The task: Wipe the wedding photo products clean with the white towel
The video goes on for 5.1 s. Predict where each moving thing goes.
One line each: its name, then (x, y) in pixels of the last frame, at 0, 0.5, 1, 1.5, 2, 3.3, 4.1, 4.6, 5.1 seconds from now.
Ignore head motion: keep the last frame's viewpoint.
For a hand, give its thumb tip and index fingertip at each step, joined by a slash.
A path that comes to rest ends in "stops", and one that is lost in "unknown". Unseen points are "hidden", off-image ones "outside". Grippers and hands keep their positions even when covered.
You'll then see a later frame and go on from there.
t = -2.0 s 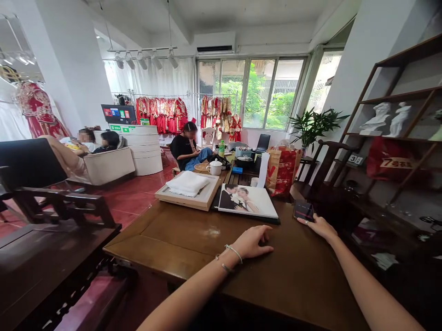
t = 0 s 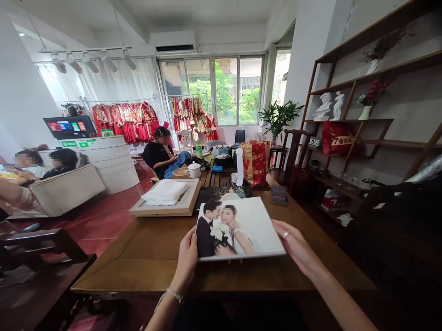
white wedding photo album: (237, 227) (236, 241) (239, 241) (234, 241) (237, 238) stops
white towel: (166, 192) (166, 192) (166, 192) (166, 192) (164, 192) (212, 232) (215, 235) (213, 221) (217, 259)
left hand: (200, 230)/(204, 226) (199, 242)/(201, 236) (218, 270)/(205, 238) (204, 237)/(195, 221) (177, 190)/(174, 185) (201, 219)/(196, 216) (217, 253)/(227, 225) (222, 233)/(226, 212) (233, 288)/(229, 241)
right hand: (273, 223)/(267, 220) (268, 235)/(265, 231) (269, 235)/(266, 234) (266, 233)/(264, 235) (266, 239)/(264, 231) (256, 222)/(260, 210) (257, 226)/(251, 219) stops

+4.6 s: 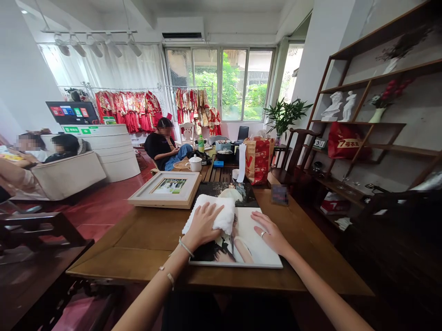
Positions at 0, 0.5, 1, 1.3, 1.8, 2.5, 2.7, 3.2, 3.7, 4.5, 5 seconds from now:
white towel: (210, 216) (210, 256) (210, 222) (228, 251) (235, 217) (244, 232) (239, 223) (243, 265) (209, 219) (206, 232) (213, 234)
left hand: (218, 229)/(224, 208) (226, 288)/(225, 238) (224, 233)/(224, 210) (245, 280)/(244, 235) (253, 228)/(244, 205) (270, 254)/(256, 225) (259, 239)/(249, 210) (265, 302)/(263, 249) (223, 233)/(223, 209) (218, 253)/(221, 219) (225, 256)/(234, 225)
right hand: (255, 226)/(249, 217) (254, 227)/(248, 218) (253, 227)/(248, 218) (256, 227)/(248, 217) (261, 217)/(256, 206) (264, 218)/(256, 209) (261, 219)/(253, 210) (258, 217)/(252, 210) (252, 223)/(248, 216) stops

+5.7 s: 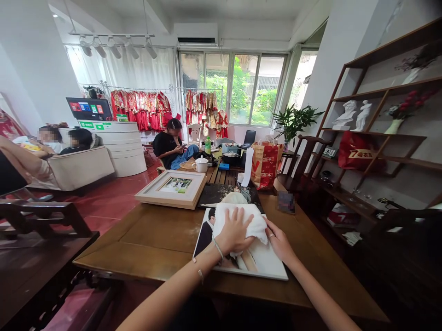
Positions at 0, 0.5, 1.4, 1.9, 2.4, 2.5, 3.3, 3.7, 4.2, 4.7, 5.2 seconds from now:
white towel: (239, 225) (253, 261) (250, 259) (237, 221) (229, 261) (230, 259) (223, 231) (230, 256) (224, 223) (224, 253) (223, 232)
left hand: (255, 239)/(253, 216) (279, 294)/(272, 247) (273, 292)/(270, 247) (251, 238)/(251, 214) (243, 294)/(250, 248) (241, 288)/(247, 245) (227, 247)/(241, 226) (231, 285)/(248, 244) (231, 238)/(237, 216) (226, 283)/(244, 244) (227, 246)/(238, 224)

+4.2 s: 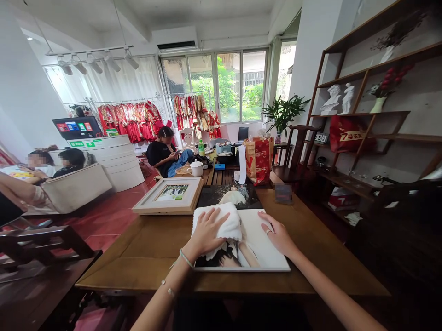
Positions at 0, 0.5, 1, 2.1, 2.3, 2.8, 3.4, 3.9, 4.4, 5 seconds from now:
white towel: (217, 225) (216, 255) (216, 234) (217, 232) (224, 252) (233, 225) (249, 262) (236, 223) (250, 263) (232, 230)
left hand: (224, 238)/(229, 216) (221, 284)/(235, 243) (221, 247)/(230, 224) (226, 245)/(234, 222) (231, 276)/(244, 239) (245, 240)/(247, 215) (264, 294)/(266, 245) (253, 236)/(249, 212) (268, 297)/(266, 247) (250, 248)/(246, 219)

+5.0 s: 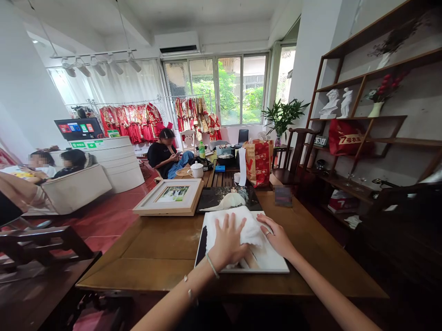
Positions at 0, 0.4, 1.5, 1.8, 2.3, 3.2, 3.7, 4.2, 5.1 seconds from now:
white towel: (233, 231) (239, 252) (241, 239) (239, 224) (257, 265) (220, 256) (218, 226) (224, 257) (225, 250)
left hand: (250, 248)/(246, 220) (254, 284)/(257, 243) (256, 260)/(255, 227) (252, 238)/(254, 215) (283, 302)/(274, 247) (224, 281)/(237, 241) (226, 240)/(230, 217) (230, 286)/(240, 245) (237, 273)/(240, 236)

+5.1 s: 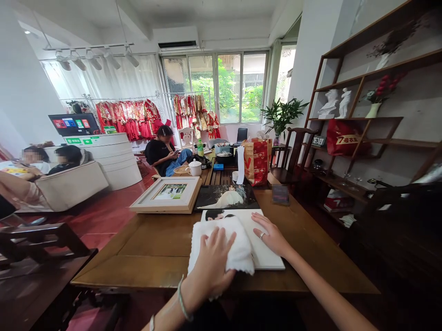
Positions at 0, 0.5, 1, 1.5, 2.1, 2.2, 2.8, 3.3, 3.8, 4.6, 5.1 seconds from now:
white towel: (221, 247) (216, 224) (224, 257) (218, 225) (224, 240) (220, 229) (227, 260) (220, 226) (226, 248) (238, 258) (236, 230)
left hand: (232, 270)/(236, 234) (229, 233)/(227, 211) (233, 288)/(240, 243) (232, 237)/(230, 213) (231, 260)/(237, 228) (228, 242)/(232, 218) (233, 291)/(245, 246) (232, 238)/(233, 216) (232, 269)/(240, 236) (253, 289)/(255, 245) (254, 246)/(251, 221)

